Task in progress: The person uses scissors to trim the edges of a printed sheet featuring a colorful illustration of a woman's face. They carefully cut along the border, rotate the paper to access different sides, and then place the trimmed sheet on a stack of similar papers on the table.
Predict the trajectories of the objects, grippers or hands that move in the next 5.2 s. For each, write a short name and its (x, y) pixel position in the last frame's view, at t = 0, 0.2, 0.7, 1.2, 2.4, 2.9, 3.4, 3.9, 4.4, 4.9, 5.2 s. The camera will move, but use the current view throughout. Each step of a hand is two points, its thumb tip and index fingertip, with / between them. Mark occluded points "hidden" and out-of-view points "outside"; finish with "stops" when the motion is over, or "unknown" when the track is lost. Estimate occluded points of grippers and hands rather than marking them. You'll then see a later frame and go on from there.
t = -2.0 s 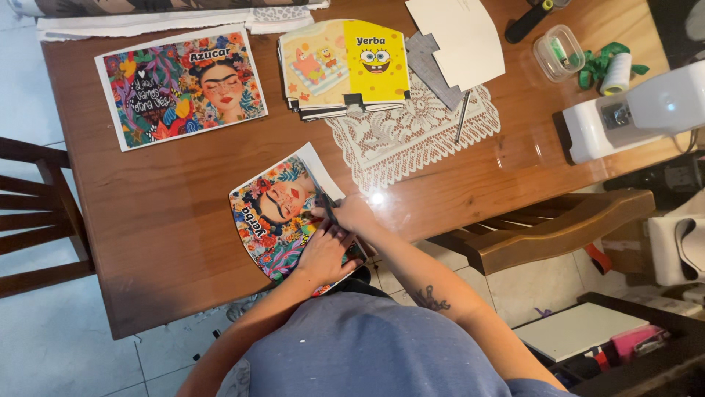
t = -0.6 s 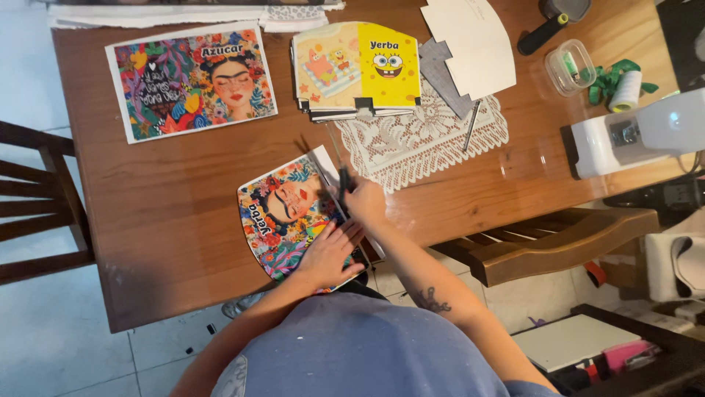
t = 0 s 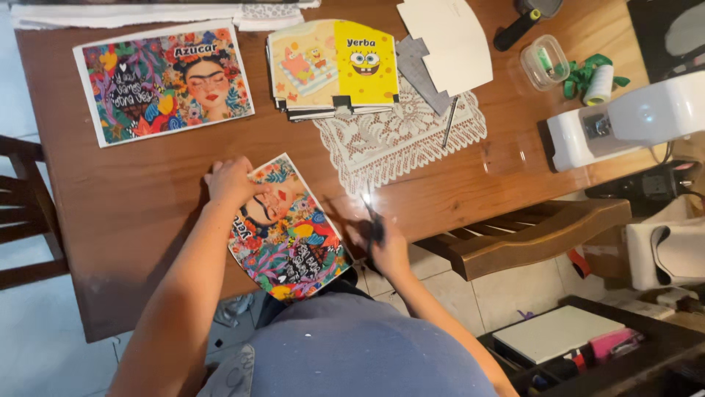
colorful Frida "yerba" printed sheet: (286, 232) (289, 237) (293, 247) (267, 200) (199, 209) (190, 217) (189, 210) (165, 230) (227, 233) stops
black-handled scissors: (372, 218) (351, 192) (325, 186) (341, 169) (342, 264) (338, 248) (337, 247) (418, 289) (414, 291) (417, 292) (415, 286)
left hand: (270, 191)/(250, 173) (271, 192)/(269, 183) (275, 207)/(277, 191) (337, 233)/(331, 218) (257, 263)/(207, 239) (253, 269)/(248, 235) (267, 260)/(251, 230) (209, 298)/(139, 247) (246, 315)/(216, 271) (246, 321)/(216, 268) (254, 312)/(209, 263)
right hand: (357, 242)/(371, 219) (332, 212)/(346, 195) (303, 206)/(316, 182) (295, 187)/(314, 191) (329, 314)/(333, 283) (328, 287)/(347, 281) (329, 292)/(352, 291) (426, 350)/(425, 294) (450, 361)/(444, 294) (457, 366)/(444, 293) (450, 347)/(459, 290)

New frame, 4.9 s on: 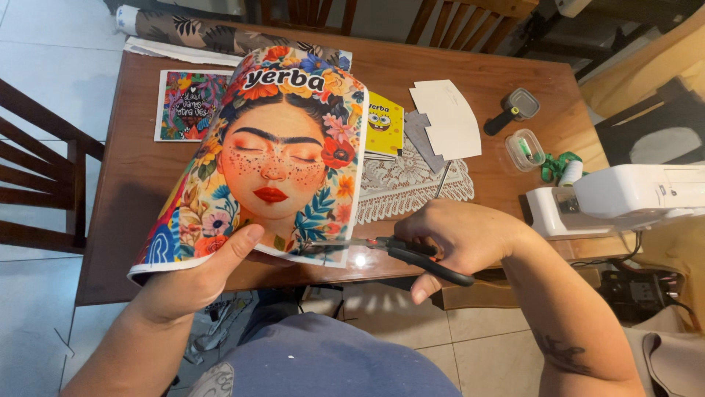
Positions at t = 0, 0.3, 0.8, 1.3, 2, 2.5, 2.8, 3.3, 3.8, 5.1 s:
colorful Frida "yerba" printed sheet: (262, 165) (261, 166) (264, 168) (268, 170) (273, 165) (189, 161) (216, 154) (214, 156) (252, 176) (263, 176)
black-handled scissors: (391, 249) (391, 247) (394, 245) (393, 248) (392, 248) (340, 245) (339, 243) (340, 239) (409, 180) (373, 254)
left hand: (254, 238)/(244, 190) (261, 235)/(240, 185) (257, 234)/(243, 191) (263, 238)/(243, 190) (268, 241)/(257, 197) (250, 231)/(188, 186) (255, 233)/(189, 188) (257, 231)/(196, 188) (284, 239)/(239, 187) (275, 192)/(280, 168)
right hand: (416, 304)/(413, 261) (412, 296)/(426, 260) (408, 288)/(440, 258) (409, 291)/(439, 259) (410, 298)/(411, 259) (342, 297)/(339, 277) (329, 289)/(332, 270) (324, 279)/(341, 264) (346, 223)/(353, 217) (373, 298)/(383, 269)

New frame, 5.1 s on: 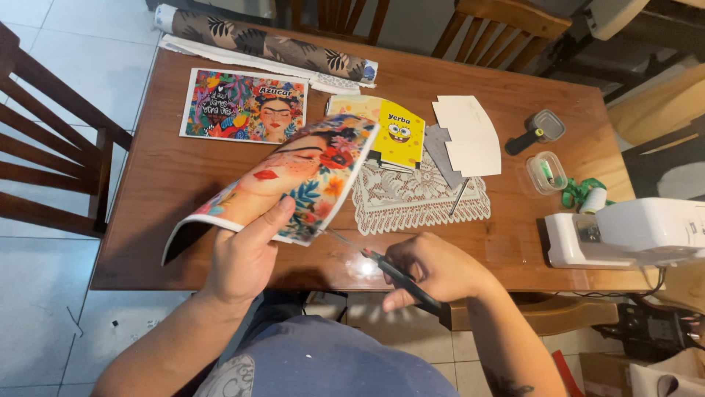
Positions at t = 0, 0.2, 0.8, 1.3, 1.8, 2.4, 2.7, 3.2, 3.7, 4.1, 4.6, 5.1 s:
colorful Frida "yerba" printed sheet: (284, 182) (300, 192) (296, 188) (305, 190) (301, 193) (286, 187) (308, 199) (328, 160) (194, 138) (206, 151) (216, 155) (216, 158)
black-handled scissors: (386, 267) (375, 258) (376, 256) (374, 259) (374, 256) (379, 216) (423, 187) (476, 168) (351, 267) (349, 257) (352, 250) (352, 246)
left hand: (295, 198)/(302, 175) (310, 208)/(319, 187) (282, 205)/(299, 191) (276, 212)/(287, 188) (278, 216)/(281, 184) (289, 215)/(297, 162) (343, 233)/(341, 200) (279, 204)/(294, 183) (263, 199)/(225, 152) (273, 204)/(248, 156) (284, 200)/(272, 157) (280, 201)/(268, 163)
right hand: (383, 313)/(394, 283) (376, 305)/(387, 275) (379, 304)/(392, 276) (379, 310)/(390, 278) (376, 309)/(389, 264) (324, 243)/(328, 253) (354, 219)/(363, 194) (411, 209)/(416, 206) (345, 310)/(339, 292) (331, 297)/(327, 270) (330, 278)/(348, 279) (331, 278)/(351, 286)

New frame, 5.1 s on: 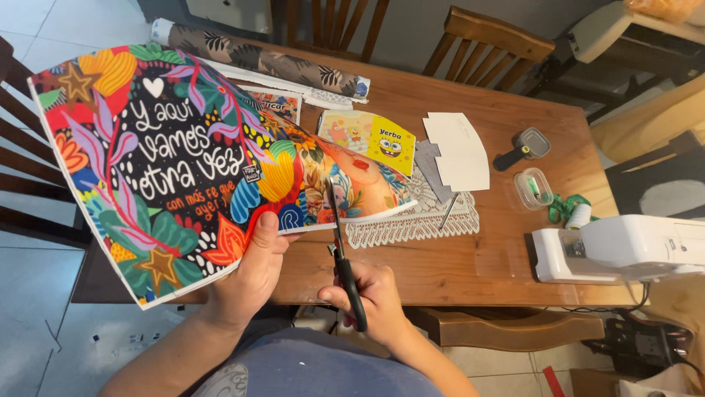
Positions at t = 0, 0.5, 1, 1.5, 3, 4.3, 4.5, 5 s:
colorful Frida "yerba" printed sheet: (209, 171) (220, 145) (258, 153) (270, 170) (287, 177) (321, 187) (322, 185) (314, 173)
black-handled scissors: (343, 260) (350, 278) (374, 303) (378, 301) (374, 296) (387, 289) (388, 287) (387, 299)
left hand: (271, 215)/(262, 177) (253, 209)/(232, 177) (261, 206)/(261, 155) (272, 220)/(275, 167) (303, 238)/(314, 192) (316, 231)/(340, 207) (317, 228)/(338, 196) (292, 209)/(302, 186)
right hand: (321, 292)/(341, 301) (360, 331)/(352, 318) (388, 352)/(403, 342) (385, 350)/(400, 336) (376, 348)/(409, 324) (389, 338)/(404, 321) (390, 335)/(398, 320) (390, 356)/(386, 325)

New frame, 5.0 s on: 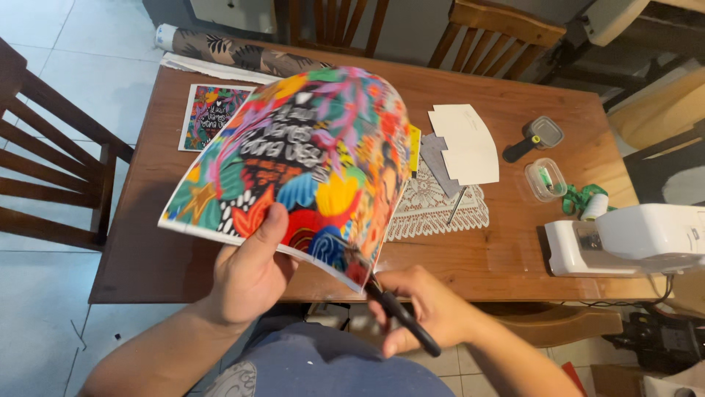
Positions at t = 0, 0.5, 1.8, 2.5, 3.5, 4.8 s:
colorful Frida "yerba" printed sheet: (306, 171) (209, 165) (207, 185) (221, 187) (266, 158) (345, 185)
black-handled scissors: (383, 296) (345, 300) (332, 276) (338, 279) (392, 244) (376, 294)
left hand: (285, 207)/(295, 184) (262, 224)/(254, 212) (269, 242)/(245, 217) (275, 241)/(260, 229) (339, 196)/(367, 209) (330, 259)/(371, 178)
right hand: (385, 353)/(384, 322) (323, 344)/(335, 300) (310, 314)/(333, 305) (312, 322)/(336, 303) (336, 255)/(356, 259) (358, 333)/(368, 309)

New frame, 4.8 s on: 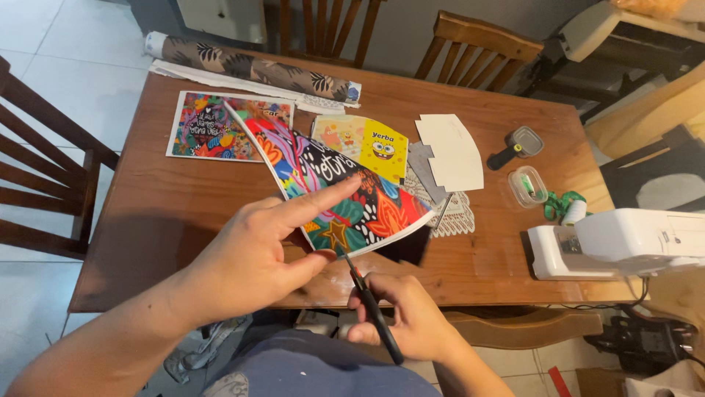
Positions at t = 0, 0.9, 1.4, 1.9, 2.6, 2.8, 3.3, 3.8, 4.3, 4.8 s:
colorful Frida "yerba" printed sheet: (336, 187) (343, 197) (332, 206) (349, 234) (359, 244) (364, 253) (368, 254) (359, 246) (370, 181) (364, 135)
black-handled scissors: (366, 296) (365, 288) (393, 324) (405, 309) (395, 304) (395, 310) (390, 310) (442, 272) (425, 218) (424, 132)
left hand: (321, 259)/(361, 181) (335, 258)/(363, 191) (306, 265)/(353, 199) (312, 293)/(371, 243) (325, 313)/(381, 264) (323, 320)/(383, 272) (327, 319)/(386, 273) (310, 297)/(373, 251) (324, 199)/(374, 170) (316, 154)/(336, 131)
right hand: (349, 333)/(358, 311) (348, 322)/(374, 318) (405, 382)/(415, 347) (421, 356)/(451, 338) (409, 344)/(435, 325) (409, 357)/(444, 322) (402, 356)/(430, 326) (427, 309)/(431, 301) (392, 204)/(400, 204) (412, 144)/(417, 141)

